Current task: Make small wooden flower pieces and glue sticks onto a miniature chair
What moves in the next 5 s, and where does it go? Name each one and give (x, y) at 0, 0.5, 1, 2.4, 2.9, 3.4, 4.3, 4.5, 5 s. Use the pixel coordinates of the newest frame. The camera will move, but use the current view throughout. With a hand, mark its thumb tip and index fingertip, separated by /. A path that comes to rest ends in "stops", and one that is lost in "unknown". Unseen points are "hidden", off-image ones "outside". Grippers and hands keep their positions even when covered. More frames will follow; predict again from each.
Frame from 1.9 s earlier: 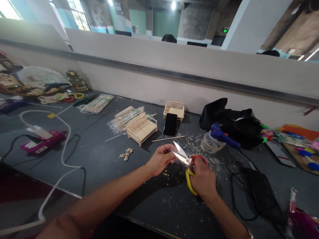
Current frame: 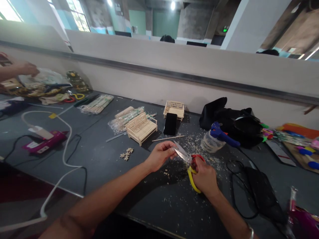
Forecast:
scissors with red and yellow handles: (190, 164) (191, 164) (191, 165) (189, 166) (190, 165) (200, 156) (189, 166) stops
left hand: (179, 150)/(176, 150) (178, 150)/(174, 153) (178, 149)/(175, 152) (182, 155)/(175, 157) (181, 153)/(177, 155) (178, 159)/(175, 157) (179, 150)/(175, 151) stops
right hand: (194, 166)/(192, 166) (194, 165)/(193, 167) (194, 168)/(190, 168) (193, 167)/(191, 167) (193, 167)/(191, 170) (200, 160)/(199, 159) (191, 169)/(191, 169) (192, 170)/(190, 169) (191, 170)/(188, 165)

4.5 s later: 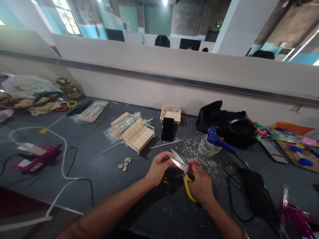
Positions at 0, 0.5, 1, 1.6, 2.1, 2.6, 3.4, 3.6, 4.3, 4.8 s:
scissors with red and yellow handles: (187, 172) (186, 172) (185, 171) (185, 172) (194, 162) (195, 163) (197, 160) stops
left hand: (178, 160)/(174, 159) (178, 161)/(173, 160) (178, 161)/(173, 161) (178, 161)/(174, 161) (179, 163)/(177, 165) (176, 164)/(176, 167) (166, 172)/(171, 178) (167, 176)/(170, 184) (164, 177)/(167, 179) (164, 177)/(165, 180)
right hand: (191, 175)/(189, 175) (190, 175)/(187, 171) (189, 177)/(186, 171) (189, 176)/(186, 174) (194, 168)/(193, 164) (195, 166)/(193, 164) (197, 165)/(196, 165) stops

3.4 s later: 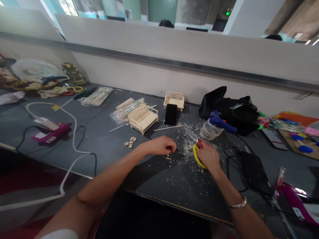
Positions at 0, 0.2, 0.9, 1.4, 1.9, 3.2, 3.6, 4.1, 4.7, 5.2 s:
scissors with red and yellow handles: (197, 144) (197, 144) (196, 144) (196, 144) (197, 144) (217, 162) (213, 165) (216, 165) stops
left hand: (168, 151)/(173, 156) (169, 155)/(172, 161) (166, 155)/(169, 158) (166, 156)/(167, 159) (173, 169)/(174, 164) (173, 141)/(175, 142) (186, 150)/(188, 151) (184, 144)/(185, 147) (178, 141)/(180, 143) (181, 141)/(179, 140)
right hand: (198, 148)/(197, 148) (197, 148)/(196, 149) (197, 147)/(196, 148) (197, 147)/(196, 149) (197, 147)/(195, 148) (217, 167)/(217, 169) (216, 170)/(217, 166) (205, 154)/(199, 154) (191, 145)/(189, 149) (192, 140)/(190, 146)

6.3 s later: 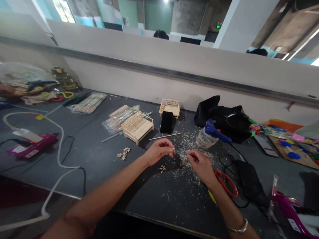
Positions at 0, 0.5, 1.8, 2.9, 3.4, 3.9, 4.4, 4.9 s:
scissors with red and yellow handles: (211, 175) (210, 177) (192, 158) (190, 163) (187, 162) stops
left hand: (176, 151)/(172, 149) (172, 145)/(170, 143) (171, 144)/(171, 145) (173, 146)/(172, 142) (175, 149)/(173, 147) (177, 151)/(176, 150) (179, 153)/(176, 153) (180, 155)/(176, 155)
right hand: (189, 154)/(186, 156) (215, 182)/(212, 172) (189, 159)/(189, 152) (185, 160)/(187, 150) (183, 161)/(187, 150) (183, 162)/(186, 150) (189, 165)/(182, 148) (189, 165)/(183, 147)

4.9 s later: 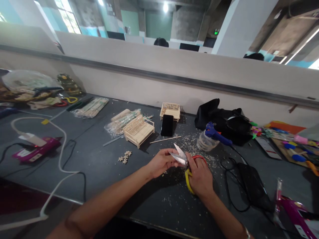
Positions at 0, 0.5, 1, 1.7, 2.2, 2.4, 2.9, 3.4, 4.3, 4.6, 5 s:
scissors with red and yellow handles: (188, 166) (188, 166) (188, 168) (189, 166) (188, 167) (188, 167) (188, 167) (187, 168) (197, 167) (188, 170) (188, 171)
left hand: (181, 157)/(177, 158) (181, 157)/(179, 156) (183, 156)/(178, 160) (181, 156)/(177, 162) (183, 161)/(181, 162) (182, 159)/(181, 161) (181, 161)/(179, 162) (183, 159)/(177, 164) (182, 155)/(176, 163) stops
right hand: (190, 168)/(184, 150) (191, 169)/(184, 153) (191, 170)/(184, 157) (191, 169)/(183, 154) (190, 170)/(183, 154) (191, 169)/(183, 154) (191, 170)/(184, 155) (191, 170)/(184, 157) (195, 162)/(192, 155) (189, 169)/(182, 156) (188, 171)/(180, 158)

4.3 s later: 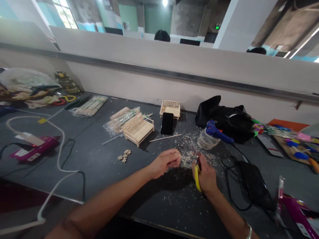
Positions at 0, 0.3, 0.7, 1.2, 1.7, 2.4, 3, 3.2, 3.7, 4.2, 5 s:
scissors with red and yellow handles: (197, 166) (188, 169) (188, 169) (188, 169) (197, 158) (199, 164) (201, 171) stops
left hand: (182, 154)/(176, 162) (181, 155)/(175, 161) (179, 158)/(174, 162) (178, 159)/(175, 162) (177, 149)/(176, 156) (176, 156)/(174, 157) (161, 166)/(164, 168) (161, 160)/(163, 161) (162, 154)/(164, 155) stops
right hand: (195, 161)/(192, 153) (189, 168)/(182, 155) (188, 169)/(180, 157) (190, 170)/(181, 157) (198, 160)/(193, 152) (200, 167)/(195, 155) (203, 172)/(198, 163) (181, 171)/(176, 171) (170, 168)/(168, 172) (172, 169)/(168, 171) (168, 166)/(165, 170)

